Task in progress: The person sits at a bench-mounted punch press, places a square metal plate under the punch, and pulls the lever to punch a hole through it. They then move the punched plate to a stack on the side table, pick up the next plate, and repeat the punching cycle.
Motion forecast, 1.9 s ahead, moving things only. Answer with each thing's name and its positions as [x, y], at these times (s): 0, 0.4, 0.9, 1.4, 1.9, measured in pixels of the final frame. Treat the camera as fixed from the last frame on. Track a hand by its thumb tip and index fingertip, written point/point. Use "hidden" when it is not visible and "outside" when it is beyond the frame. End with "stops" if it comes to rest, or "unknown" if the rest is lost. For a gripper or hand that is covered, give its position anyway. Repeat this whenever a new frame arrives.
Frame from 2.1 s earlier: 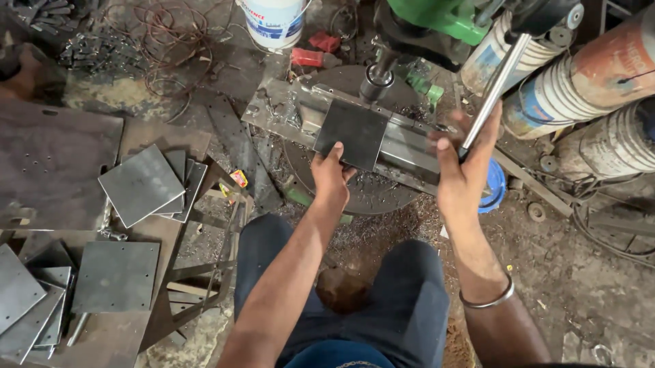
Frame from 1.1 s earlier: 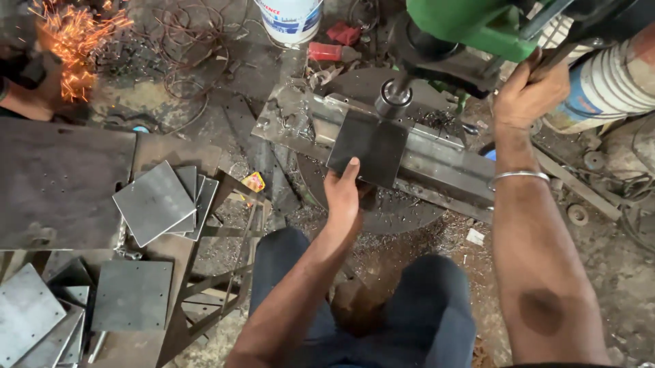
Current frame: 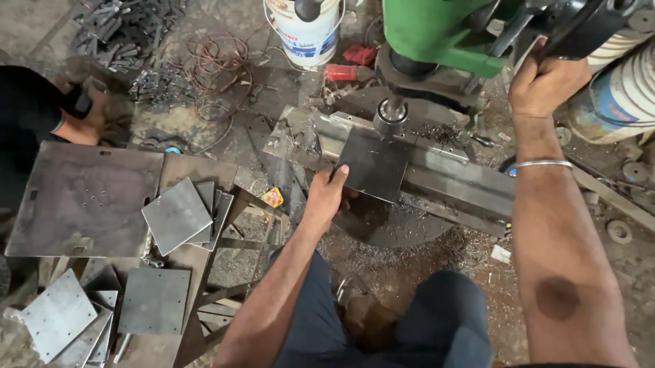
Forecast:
press feed lever with black grips: [553, 49] [556, 50] [554, 50] [576, 40] [514, 96]
right hand: [542, 48]/[543, 75] [538, 54]/[547, 40] [537, 52]/[543, 31] [568, 7]/[579, 2] [476, 123]/[476, 135]

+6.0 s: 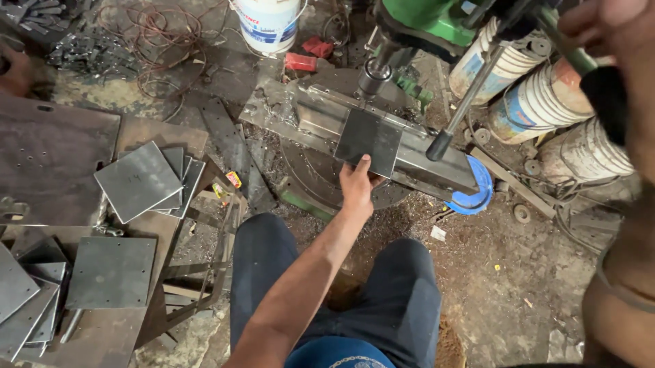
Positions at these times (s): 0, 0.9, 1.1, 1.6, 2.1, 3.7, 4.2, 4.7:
dark square metal plate: [368, 143] [371, 144] [373, 146] [374, 149] [375, 148] [387, 148] [375, 150] [365, 137]
press feed lever with black grips: [573, 56] [487, 81] [489, 80] [493, 77] [501, 66] hidden [505, 52] hidden
left hand: [368, 156]/[366, 151] [369, 158]/[369, 152] [370, 159]/[371, 153] [370, 160]/[370, 154] [371, 159]/[372, 154] [384, 167]/[393, 175] [376, 170]/[383, 181] [368, 162]/[374, 175]
right hand: [556, 71]/[578, 30] [448, 107]/[455, 99] [452, 94]/[454, 94] [460, 84]/[455, 96] [482, 62]/[476, 73] unknown

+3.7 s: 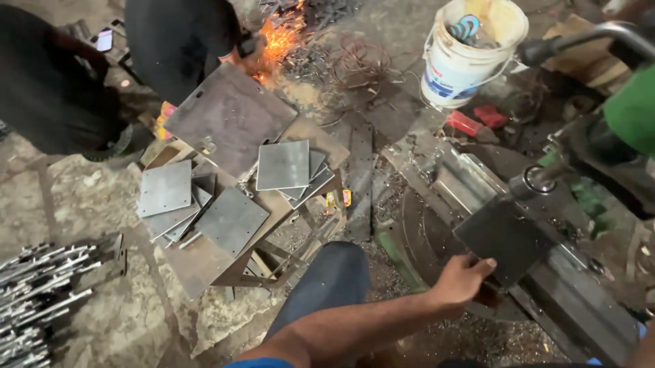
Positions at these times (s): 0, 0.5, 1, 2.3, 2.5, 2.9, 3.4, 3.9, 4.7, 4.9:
dark square metal plate: [505, 241] [490, 236] [485, 218] [468, 230] [464, 232] [530, 331] [439, 224] [445, 209] stops
press feed lever with black grips: hidden outside hidden outside [640, 246] outside outside outside [640, 266] [630, 257]
left hand: [491, 258]/[498, 271] [481, 256]/[483, 272] [475, 244]/[476, 260] [468, 244]/[466, 263] [465, 244]/[463, 260] [514, 328]/[500, 325] [424, 208]/[426, 217] [429, 212]/[431, 207] stops

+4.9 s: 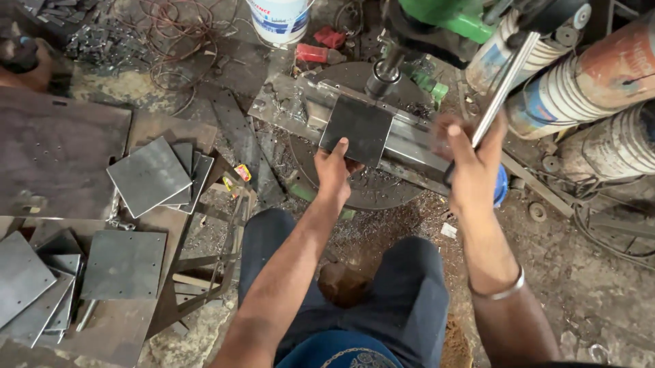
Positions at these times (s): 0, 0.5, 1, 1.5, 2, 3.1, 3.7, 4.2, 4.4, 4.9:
dark square metal plate: [356, 132] [356, 132] [372, 124] [361, 123] [359, 123] [353, 125] [353, 135] [358, 144] [376, 149] [373, 146]
press feed lever with black grips: [499, 98] [516, 48] [531, 49] [524, 36] [519, 25] [517, 16] [495, 53] [509, 117] [505, 130] [510, 123]
left hand: [345, 139]/[345, 137] [344, 139]/[344, 133] [345, 133]/[348, 138] [347, 134]/[356, 146] [337, 133]/[348, 142] [340, 135]/[350, 148] [341, 142]/[346, 151] [351, 151]/[358, 160] [367, 157]/[372, 166] [365, 156]/[370, 163]
right hand: [457, 128]/[498, 92] [498, 44]/[499, 51] [520, 49]/[528, 46] [506, 36]/[514, 29] [510, 28]/[511, 34] [500, 27]/[520, 3] [482, 62]/[482, 61] [465, 151]/[538, 99] [477, 143]/[530, 83] [466, 153]/[518, 97]

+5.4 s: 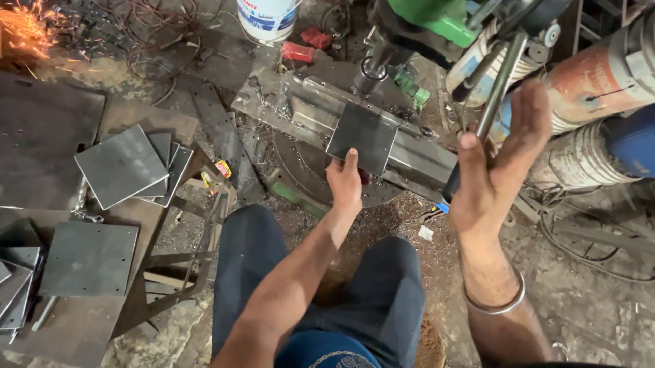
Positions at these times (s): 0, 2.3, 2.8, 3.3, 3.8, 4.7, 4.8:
dark square metal plate: [361, 139] [379, 129] [372, 136] [373, 135] [363, 139] [400, 183] [378, 173]
press feed lever with black grips: [493, 104] [510, 50] [513, 37] [519, 42] [532, 21] [537, 90] [537, 87]
left hand: [353, 149]/[359, 155] [365, 143]/[370, 156] [365, 148]/[369, 166] [360, 146]/[368, 157] [353, 148]/[359, 161] [384, 177]/[375, 186] [360, 164]/[359, 176]
right hand: [463, 137]/[528, 98] [503, 47]/[508, 49] [504, 37]/[504, 39] [511, 34]/[510, 20] [518, 5]/outside [581, 71]/outside [590, 64]/outside

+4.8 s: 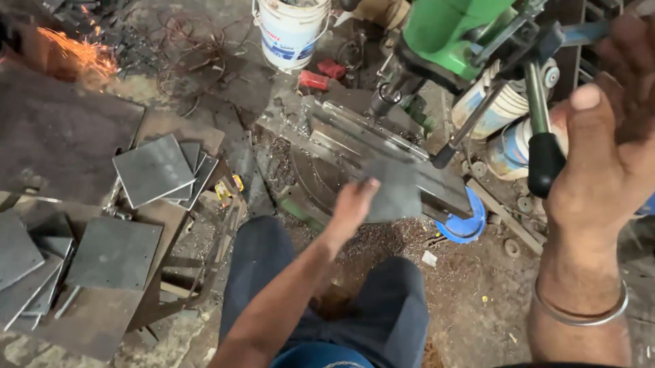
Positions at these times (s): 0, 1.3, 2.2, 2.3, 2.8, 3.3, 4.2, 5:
dark square metal plate: [391, 190] [344, 153] [361, 148] [361, 147] [361, 146] [364, 147] [365, 145] [369, 142]
press feed lever with black grips: [539, 114] [544, 123] [519, 116] [520, 113] [508, 121] [503, 107] [513, 91] [519, 83]
left hand: [376, 181]/[373, 192] [318, 144]/[317, 144] [349, 149]/[348, 147] [349, 149]/[348, 148] [348, 149]/[346, 144] [351, 148]/[352, 147] [352, 148]/[350, 144] [344, 148]/[349, 157]
right hand: [582, 98]/[634, 48] [568, 109]/[564, 95] [515, 135]/[520, 125] [513, 135]/[519, 123] [482, 150]/[536, 116] [463, 122]/[459, 125] [496, 88]/[496, 89] [505, 86]/[514, 81]

